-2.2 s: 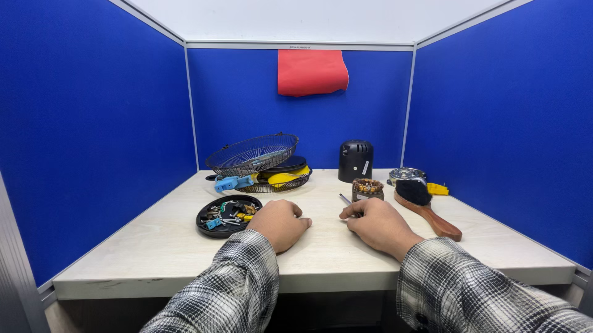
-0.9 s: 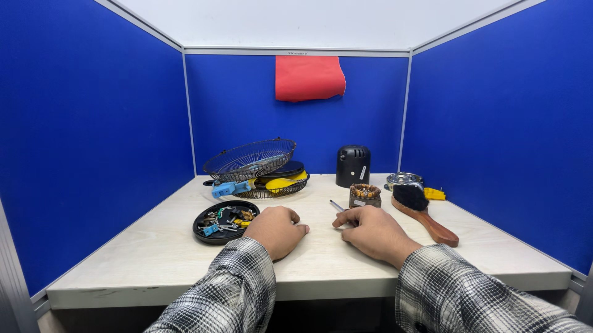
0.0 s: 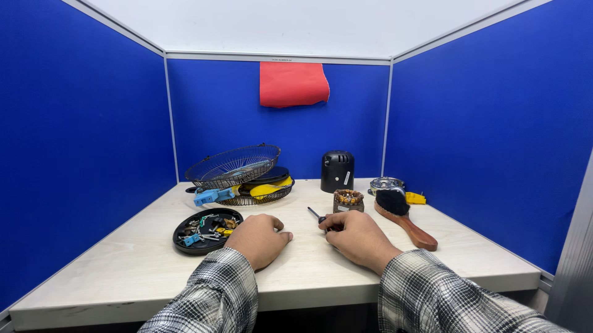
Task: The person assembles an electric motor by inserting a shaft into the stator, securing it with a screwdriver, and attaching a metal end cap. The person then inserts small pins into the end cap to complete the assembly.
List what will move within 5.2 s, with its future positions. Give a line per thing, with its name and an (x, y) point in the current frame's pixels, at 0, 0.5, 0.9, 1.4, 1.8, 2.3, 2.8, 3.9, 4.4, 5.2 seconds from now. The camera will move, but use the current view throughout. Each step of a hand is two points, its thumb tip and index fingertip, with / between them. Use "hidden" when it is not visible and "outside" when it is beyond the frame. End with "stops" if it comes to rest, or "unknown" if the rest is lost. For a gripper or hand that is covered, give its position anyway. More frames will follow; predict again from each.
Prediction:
metal rotor with shaft: hidden hidden hidden hidden hidden hidden hidden (375, 146) (302, 187) (296, 199)
wooden-handled brush: (403, 218) (403, 218) (403, 218) (390, 210) (402, 220) stops
left hand: (291, 236)/(278, 230) (289, 236)/(277, 230) (288, 235)/(275, 232) (292, 234)/(278, 229) (287, 237)/(274, 233) (289, 235)/(276, 231) (288, 236)/(275, 232) (286, 237)/(273, 232) (301, 187)/(296, 179) (295, 210)/(294, 176)
right hand: (328, 236)/(322, 232) (327, 225)/(326, 220) (359, 179)/(357, 173) (382, 189)/(381, 188) (375, 188)/(378, 188) (400, 190)/(404, 187) (389, 196)/(405, 203) (371, 149)/(380, 147) (303, 192)/(303, 184) (331, 210)/(326, 204)

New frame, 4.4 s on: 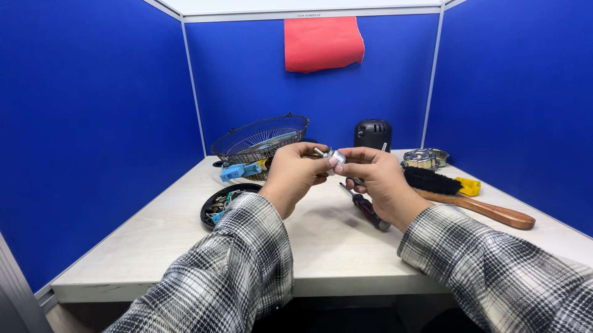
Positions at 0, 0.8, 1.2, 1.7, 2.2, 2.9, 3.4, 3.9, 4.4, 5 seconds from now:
metal rotor with shaft: (335, 160) (330, 173) (307, 168) (315, 166) (320, 167) (298, 179) (309, 189) (306, 193) (308, 188) (305, 186)
silver motor end cap with bearing: (420, 159) (420, 159) (420, 159) (420, 159) (420, 159) (420, 159) (420, 159) (420, 159) (415, 152) (392, 145)
left hand: (336, 159)/(329, 151) (329, 185)/(327, 148) (307, 180)/(289, 142) (316, 165)/(291, 147) (308, 164)/(318, 161) (306, 181)/(289, 176) (312, 202)/(298, 186) (303, 205)/(295, 189) (307, 201)/(296, 186) (304, 198)/(293, 182)
right hand: (337, 166)/(336, 157) (367, 185)/(361, 178) (354, 183)/(354, 194) (328, 190)/(334, 187) (351, 168)/(360, 167) (358, 198)/(362, 199) (371, 184)/(371, 187) (403, 156)/(406, 154) (400, 168)/(401, 170) (398, 166)/(420, 164)

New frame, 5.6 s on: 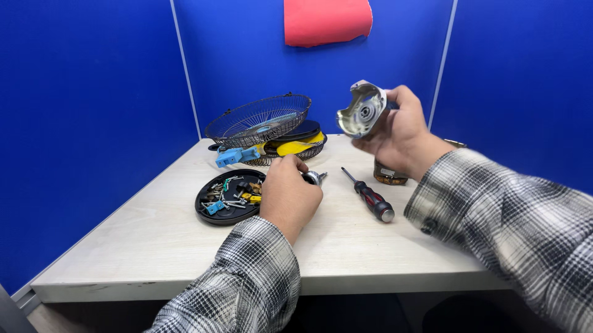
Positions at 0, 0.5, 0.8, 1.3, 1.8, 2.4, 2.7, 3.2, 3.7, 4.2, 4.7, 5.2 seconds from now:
metal rotor with shaft: (313, 178) (301, 160) (306, 148) (331, 138) (345, 143) (341, 146) (342, 143) (342, 143) (343, 147) stops
silver motor end cap with bearing: (362, 111) (369, 157) (352, 176) (360, 173) (369, 167) (362, 176) (363, 177) (361, 176) (361, 175) (365, 177) (362, 178) (355, 175)
left hand: (314, 185)/(303, 172) (311, 163)/(283, 152) (314, 159)/(271, 113) (350, 147)/(328, 125) (359, 158)/(343, 130) (355, 161)/(343, 130) (355, 161)/(341, 130) (357, 160)/(339, 131) (363, 158)/(336, 146) (363, 168)/(348, 136) (360, 161)/(350, 135) (357, 157)/(341, 156)
right hand: (384, 96)/(355, 101) (394, 117)/(357, 121) (370, 134)/(346, 132) (374, 139)/(344, 139) (385, 134)/(347, 139) (378, 126)/(346, 130) (379, 122)/(347, 130) (381, 119)/(347, 136) (380, 131)/(348, 146) (385, 122)/(349, 140) (379, 122)/(348, 141) (377, 124)/(351, 146)

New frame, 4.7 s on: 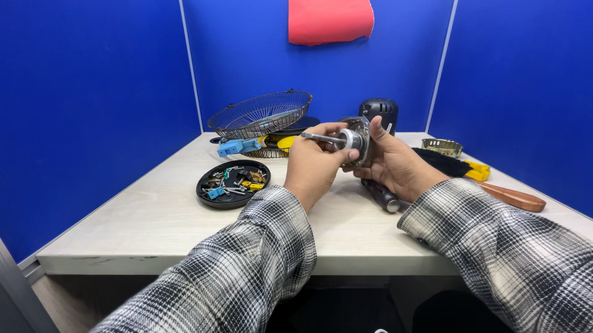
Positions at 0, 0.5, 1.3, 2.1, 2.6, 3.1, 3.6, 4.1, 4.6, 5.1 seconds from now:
metal rotor with shaft: (347, 142) (344, 142) (343, 145) (342, 147) (341, 149) (369, 135) (350, 142) (320, 145) (334, 152) (335, 152)
silver motor end cap with bearing: (358, 141) (351, 142) (351, 143) (351, 145) (349, 149) (369, 138) (348, 143) (315, 146) (326, 151) (330, 148)
left hand: (357, 153)/(348, 129) (354, 150)/(338, 149) (353, 156)/(337, 151) (356, 159)/(337, 153) (362, 156)/(333, 159) (347, 142)/(332, 157) (354, 152)/(339, 155) (325, 148)/(305, 149) (331, 154)/(318, 153) (326, 156)/(316, 151)
right hand: (377, 116)/(346, 135) (374, 119)/(349, 141) (372, 120)/(350, 143) (370, 120)/(349, 147) (356, 133)/(344, 156) (381, 123)/(360, 132) (362, 126)/(349, 140) (343, 158)/(346, 134) (359, 144)/(355, 145) (349, 152)/(361, 126)

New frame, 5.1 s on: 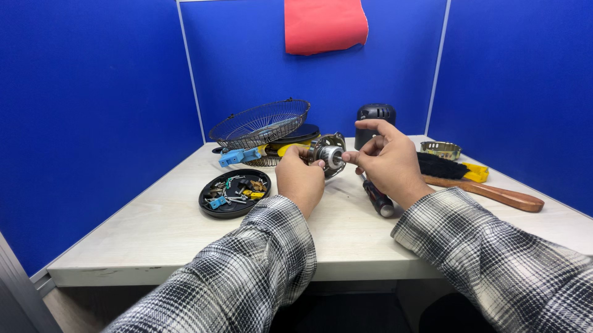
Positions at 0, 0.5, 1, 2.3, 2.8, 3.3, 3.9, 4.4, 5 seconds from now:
metal rotor with shaft: (332, 157) (322, 158) (324, 156) (309, 151) (306, 151) (314, 151) (323, 148) (327, 149) (329, 148)
silver motor end cap with bearing: (327, 154) (316, 159) (317, 155) (303, 155) (301, 156) (308, 153) (315, 151) stops
copper-wound stator: hidden hidden hidden (381, 157) (382, 130) (372, 134) (347, 144) (344, 141) (333, 146)
left hand: (323, 161)/(313, 157) (311, 169)/(303, 164) (316, 165)/(303, 157) (305, 163)/(301, 162) (304, 161)/(302, 164) (314, 160)/(310, 154) (323, 153)/(321, 152) (341, 173)/(319, 159) (342, 172)/(318, 152)
right hand: (345, 157)/(356, 131) (349, 155)/(348, 148) (350, 147)/(363, 159) (372, 166)/(387, 152) (376, 140)/(394, 131) (380, 128)/(374, 135) (345, 152)/(357, 153) (342, 154)/(358, 154) (342, 158)/(353, 139)

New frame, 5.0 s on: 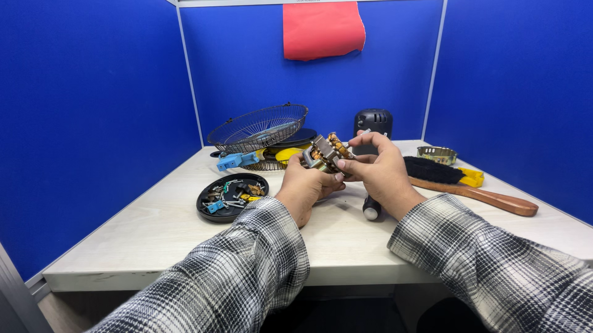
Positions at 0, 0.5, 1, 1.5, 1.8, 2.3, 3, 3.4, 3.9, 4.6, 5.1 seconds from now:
metal rotor with shaft: (327, 154) (348, 152) (345, 157) (340, 159) stops
silver motor end cap with bearing: (315, 159) (318, 159) (321, 156) (318, 154) (320, 153) (320, 152) (328, 158) stops
copper-wound stator: (331, 152) (338, 156) (341, 157) (337, 158) (339, 157) (339, 156) (335, 163) stops
left hand: (340, 177)/(317, 157) (329, 169)/(332, 165) (336, 169)/(338, 165) (350, 169)/(337, 162) (345, 164)/(337, 162) (342, 164)/(330, 159) (332, 164)/(329, 159) (330, 157)/(331, 158) (329, 154)/(328, 158) (329, 149)/(330, 157) (328, 149)/(329, 158)
right hand: (340, 163)/(351, 145) (339, 168)/(344, 156) (337, 178)/(349, 151) (333, 184)/(348, 148) (330, 187)/(349, 144) (331, 185)/(354, 146) (348, 159)/(351, 153) stops

